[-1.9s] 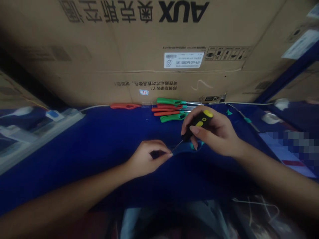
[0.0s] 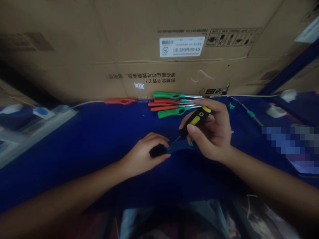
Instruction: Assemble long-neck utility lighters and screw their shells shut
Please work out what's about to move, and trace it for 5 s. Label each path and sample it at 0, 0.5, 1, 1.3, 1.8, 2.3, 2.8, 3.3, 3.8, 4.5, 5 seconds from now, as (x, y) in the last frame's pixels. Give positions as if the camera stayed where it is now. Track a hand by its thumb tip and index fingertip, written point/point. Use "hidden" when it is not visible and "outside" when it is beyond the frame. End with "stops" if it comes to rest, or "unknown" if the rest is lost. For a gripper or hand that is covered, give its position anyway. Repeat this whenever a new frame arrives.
black and yellow screwdriver: (190, 126) (190, 125) (188, 127) (186, 128) (185, 127) (197, 127) (189, 124) (199, 129) (188, 125) (189, 125) (193, 127)
blue long-neck lighter: (186, 144) (186, 144) (186, 145) (185, 144) (187, 144) (193, 146) (194, 146) (193, 145) stops
left hand: (169, 155)/(170, 148) (169, 154)/(170, 145) (168, 154)/(170, 144) (168, 154)/(170, 143) (169, 155)/(171, 144) (176, 158)/(181, 145) (182, 157)/(184, 144) (180, 157)/(187, 144) stops
right hand: (188, 128)/(195, 105) (187, 129)/(193, 105) (184, 135)/(189, 110) (181, 136)/(186, 110) (183, 134)/(176, 111) (190, 130)/(182, 107) (192, 129)/(181, 107) (192, 131)/(184, 111) (188, 131)/(178, 109) (191, 129)/(178, 107) (189, 133)/(182, 115)

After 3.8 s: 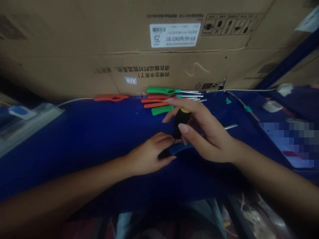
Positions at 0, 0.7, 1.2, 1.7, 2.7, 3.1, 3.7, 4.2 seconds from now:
black and yellow screwdriver: (181, 123) (181, 124) (185, 127) (189, 131) (190, 130) (188, 134) (188, 128) (181, 127)
right hand: (181, 131)/(169, 106) (184, 129)/(168, 104) (182, 133)/(173, 113) (187, 131)/(178, 120) (181, 137)/(174, 120) (181, 139)/(172, 120) (180, 138)/(172, 118) (188, 128)/(170, 113)

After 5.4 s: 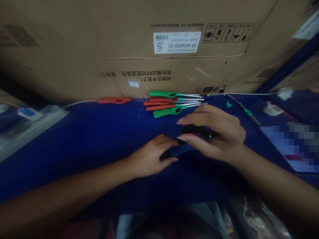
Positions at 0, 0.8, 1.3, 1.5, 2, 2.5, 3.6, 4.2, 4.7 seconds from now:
black and yellow screwdriver: (190, 130) (197, 132) hidden hidden (194, 131) hidden (207, 115) (197, 115) (196, 114)
blue long-neck lighter: (186, 148) (186, 149) (188, 147) (189, 147) (185, 147) (182, 147) (173, 88) (174, 89) (173, 91)
red lighter shell half: (115, 100) (115, 100) (115, 100) (115, 100) (115, 100) (115, 100) (115, 100) (115, 100) (124, 96)
left hand: (177, 159)/(180, 147) (176, 159)/(179, 147) (176, 158)/(180, 146) (177, 159)/(181, 147) (176, 158)/(179, 147) (175, 158)/(180, 146) (153, 97)/(156, 93) (154, 90)/(157, 86) (125, 101)/(124, 99)
right hand: (183, 137)/(177, 123) (182, 137)/(176, 124) (186, 134)/(173, 120) (187, 134)/(174, 123) (184, 133)/(174, 124) (184, 139)/(171, 132) (201, 117)/(199, 117) (190, 122)/(185, 112) (190, 121)/(185, 113)

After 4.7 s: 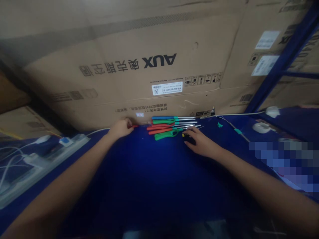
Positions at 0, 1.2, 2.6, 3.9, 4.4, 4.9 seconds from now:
red lighter shell half: (133, 126) (168, 157) (170, 166) (171, 163) (170, 163) (160, 164)
red lighter shell half: hidden (167, 160) (165, 151) (154, 151) stops
metal lighter neck with wires: (238, 131) (238, 131) (238, 131) (238, 131) (233, 127) (224, 116)
left hand: (133, 127)/(132, 126) (166, 162)/(169, 149) (164, 162)/(170, 155) (165, 159)/(169, 155) (162, 159)/(166, 157) (149, 159)/(151, 163)
right hand: (186, 142)/(181, 135) (180, 166)/(183, 163) (184, 160)/(183, 155) (186, 144)/(183, 140) (235, 132)/(235, 129) (221, 119)/(221, 118)

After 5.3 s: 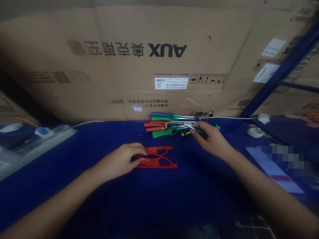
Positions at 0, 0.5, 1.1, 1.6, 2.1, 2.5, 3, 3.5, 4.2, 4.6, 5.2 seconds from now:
metal lighter neck with wires: (197, 131) (183, 145) (172, 153) (167, 160) (168, 159) (176, 154) (179, 162) (176, 157) (169, 159) (168, 161) (167, 163)
left hand: (144, 157)/(147, 159) (150, 154)/(151, 141) (157, 160)/(160, 148) (158, 163)/(161, 160) (162, 166)/(162, 162) (155, 161)/(159, 153) (153, 161)/(158, 158) (154, 160)/(160, 156) (160, 166)/(162, 162) (159, 167)/(163, 165) (162, 169)/(162, 166)
right hand: (192, 131)/(191, 130) (184, 149)/(177, 146) (179, 158)/(169, 153) (176, 163)/(165, 159) (175, 164)/(169, 163) (180, 158)/(178, 156) (183, 164)/(179, 164) (181, 159)/(174, 158) (179, 160)/(173, 157) (180, 162)/(173, 159) (179, 163)/(172, 162)

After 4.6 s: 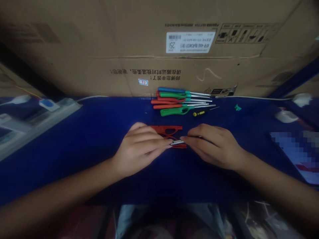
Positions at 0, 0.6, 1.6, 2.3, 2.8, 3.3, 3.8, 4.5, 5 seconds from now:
metal lighter neck with wires: (180, 141) (179, 143) (178, 144) (187, 145) (188, 145) (189, 145) (189, 145) (188, 144) (190, 140)
left hand: (168, 146)/(174, 145) (172, 148)/(172, 146) (172, 150)/(170, 148) (180, 147)/(182, 146) (182, 147)/(183, 147) (183, 147)/(185, 146) (182, 147)/(185, 144) (182, 145)/(184, 144) (180, 142)/(182, 140)
right hand: (192, 142)/(184, 139) (192, 144)/(184, 142) (189, 145)/(180, 141) (193, 144)/(187, 145) (195, 145)/(191, 147) (198, 146)/(197, 149) (199, 146)/(202, 153) (196, 145)/(197, 150) (195, 142)/(192, 142)

